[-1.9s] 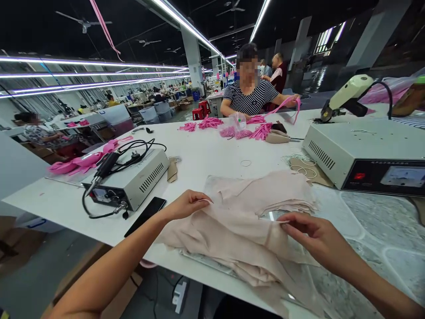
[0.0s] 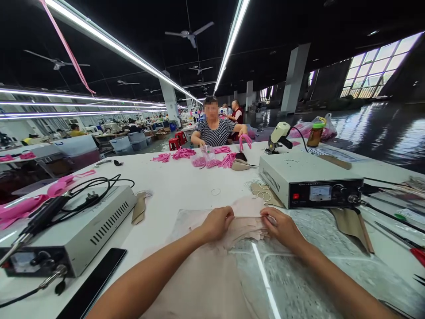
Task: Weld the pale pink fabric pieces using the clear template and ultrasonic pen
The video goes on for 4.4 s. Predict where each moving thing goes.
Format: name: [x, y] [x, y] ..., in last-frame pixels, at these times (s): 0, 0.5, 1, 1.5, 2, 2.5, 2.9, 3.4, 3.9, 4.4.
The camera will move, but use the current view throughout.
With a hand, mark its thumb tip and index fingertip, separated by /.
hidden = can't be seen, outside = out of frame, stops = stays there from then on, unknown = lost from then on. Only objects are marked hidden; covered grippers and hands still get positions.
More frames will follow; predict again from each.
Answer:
pale pink fabric piece: [244, 225] [284, 294] [305, 315] [284, 252] [296, 296] [294, 303] [299, 302] [296, 303] [295, 305] [298, 307]
left hand: [230, 216]/[231, 221] [253, 250]/[252, 257] [299, 289]/[303, 280] [269, 251]/[272, 255] [288, 306]/[295, 305] [296, 315]/[311, 310] [307, 300]/[317, 300] [313, 284]/[316, 291] [309, 282]/[312, 290] [309, 278]/[311, 286]
right hand: [262, 217]/[259, 217] [312, 270]/[306, 269] [315, 277]/[302, 269] [342, 278]/[328, 265] outside [347, 312]/[321, 285] [346, 304]/[328, 284] [345, 302]/[338, 310] [331, 303]/[333, 314] [317, 290]/[329, 306]

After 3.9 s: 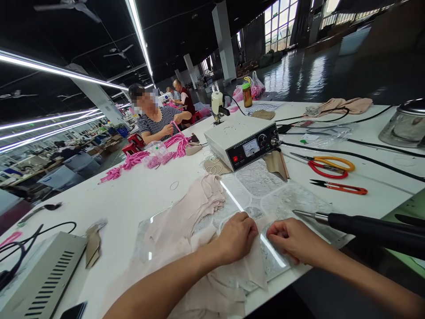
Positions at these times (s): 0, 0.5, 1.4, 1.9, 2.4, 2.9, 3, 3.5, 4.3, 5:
pale pink fabric piece: [246, 256] [245, 258] [242, 262] [243, 263] [244, 262] [244, 265] [244, 265] [248, 263] [245, 261] [247, 259]
left hand: [253, 231]/[256, 236] [250, 229]/[252, 235] [247, 234]/[253, 239] [249, 234]/[251, 239] [246, 234]/[248, 238] [247, 237]/[250, 241] [247, 238]/[250, 241] [251, 244]/[260, 238] [248, 250]/[265, 244] [252, 248]/[266, 237]
right hand: [267, 239]/[270, 245] [256, 235]/[264, 244] [252, 235]/[257, 239] [255, 237]/[258, 240] [257, 237]/[260, 239] [254, 236]/[260, 241] [256, 237]/[261, 241] [272, 225]/[267, 217] [275, 218]/[268, 215] [274, 214]/[269, 212]

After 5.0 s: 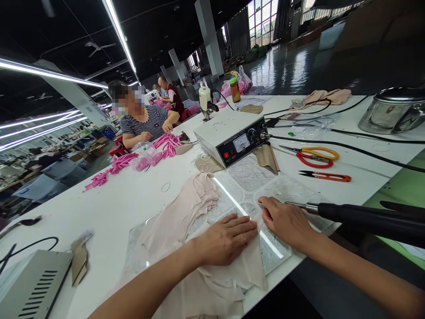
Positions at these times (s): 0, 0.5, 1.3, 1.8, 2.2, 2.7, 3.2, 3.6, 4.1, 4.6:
black ultrasonic welding pen: [349, 214] [349, 214] [349, 214] [337, 214] [328, 214] [313, 214] [311, 214] [307, 216] [307, 218] [306, 221]
pale pink fabric piece: [243, 257] [241, 257] [241, 258] [245, 262] [247, 263] [250, 264] stops
left hand: [247, 246]/[260, 233] [258, 252]/[260, 228] [258, 254]/[260, 224] [261, 256]/[263, 228] [260, 256]/[265, 230] stops

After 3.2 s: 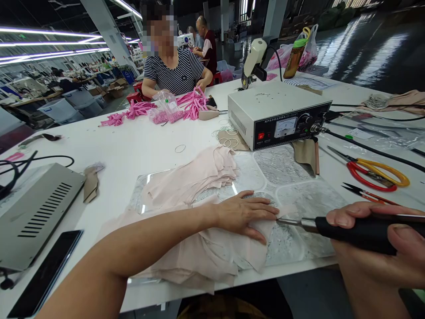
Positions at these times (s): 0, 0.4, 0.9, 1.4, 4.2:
black ultrasonic welding pen: [355, 231] [354, 232] [350, 234] [346, 237] hidden
pale pink fabric piece: [244, 243] [244, 242] [242, 244] [243, 244] [200, 247]
left hand: [266, 245]/[281, 223] [265, 245]/[280, 224] [265, 245]/[279, 224] [265, 244]/[280, 223] [193, 220]/[193, 214]

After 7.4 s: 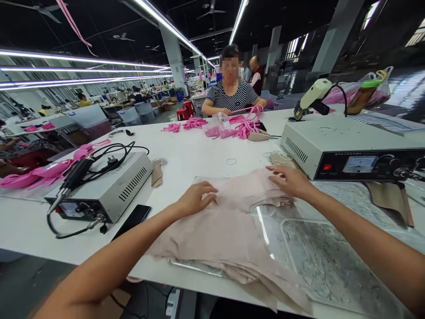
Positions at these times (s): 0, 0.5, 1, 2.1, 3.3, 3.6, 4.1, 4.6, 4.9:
pale pink fabric piece: [249, 188] [254, 184] [256, 185] [305, 240] [313, 253] stops
left hand: [216, 196]/[220, 193] [234, 177]/[236, 181] [240, 170]/[241, 174] [282, 222]/[282, 220] [334, 247]/[329, 246] [334, 247]/[331, 246] [330, 240]/[330, 244] [324, 234]/[327, 240] [331, 236]/[333, 243]
right hand: [271, 179]/[265, 173] [269, 172]/[268, 173] [274, 170]/[266, 167] [355, 248]/[344, 243] [360, 259]/[356, 270] [352, 257]/[366, 276] [345, 252]/[358, 271] [342, 242]/[352, 258] [344, 239]/[344, 249]

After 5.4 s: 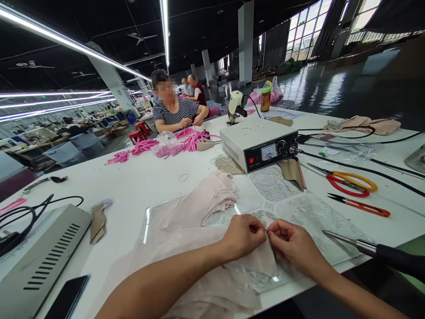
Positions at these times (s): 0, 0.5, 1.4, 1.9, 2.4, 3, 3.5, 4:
black ultrasonic welding pen: [392, 257] [392, 257] [392, 257] [392, 257] [392, 257] [392, 257] [398, 253] [403, 249]
pale pink fabric piece: [251, 258] [252, 257] [260, 259] [262, 262] [262, 261] [261, 260] [259, 263] [261, 264]
left hand: [261, 233]/[265, 237] [256, 230]/[259, 234] [267, 250]/[273, 243] [272, 253]/[278, 244] [271, 253]/[281, 241] [269, 254]/[280, 242] [270, 254]/[280, 247] [272, 255]/[283, 245]
right hand: [265, 234]/[269, 239] [271, 235]/[274, 239] [298, 221]/[286, 216] [297, 235]/[283, 235] [299, 235]/[282, 231] [299, 235]/[281, 230] unknown

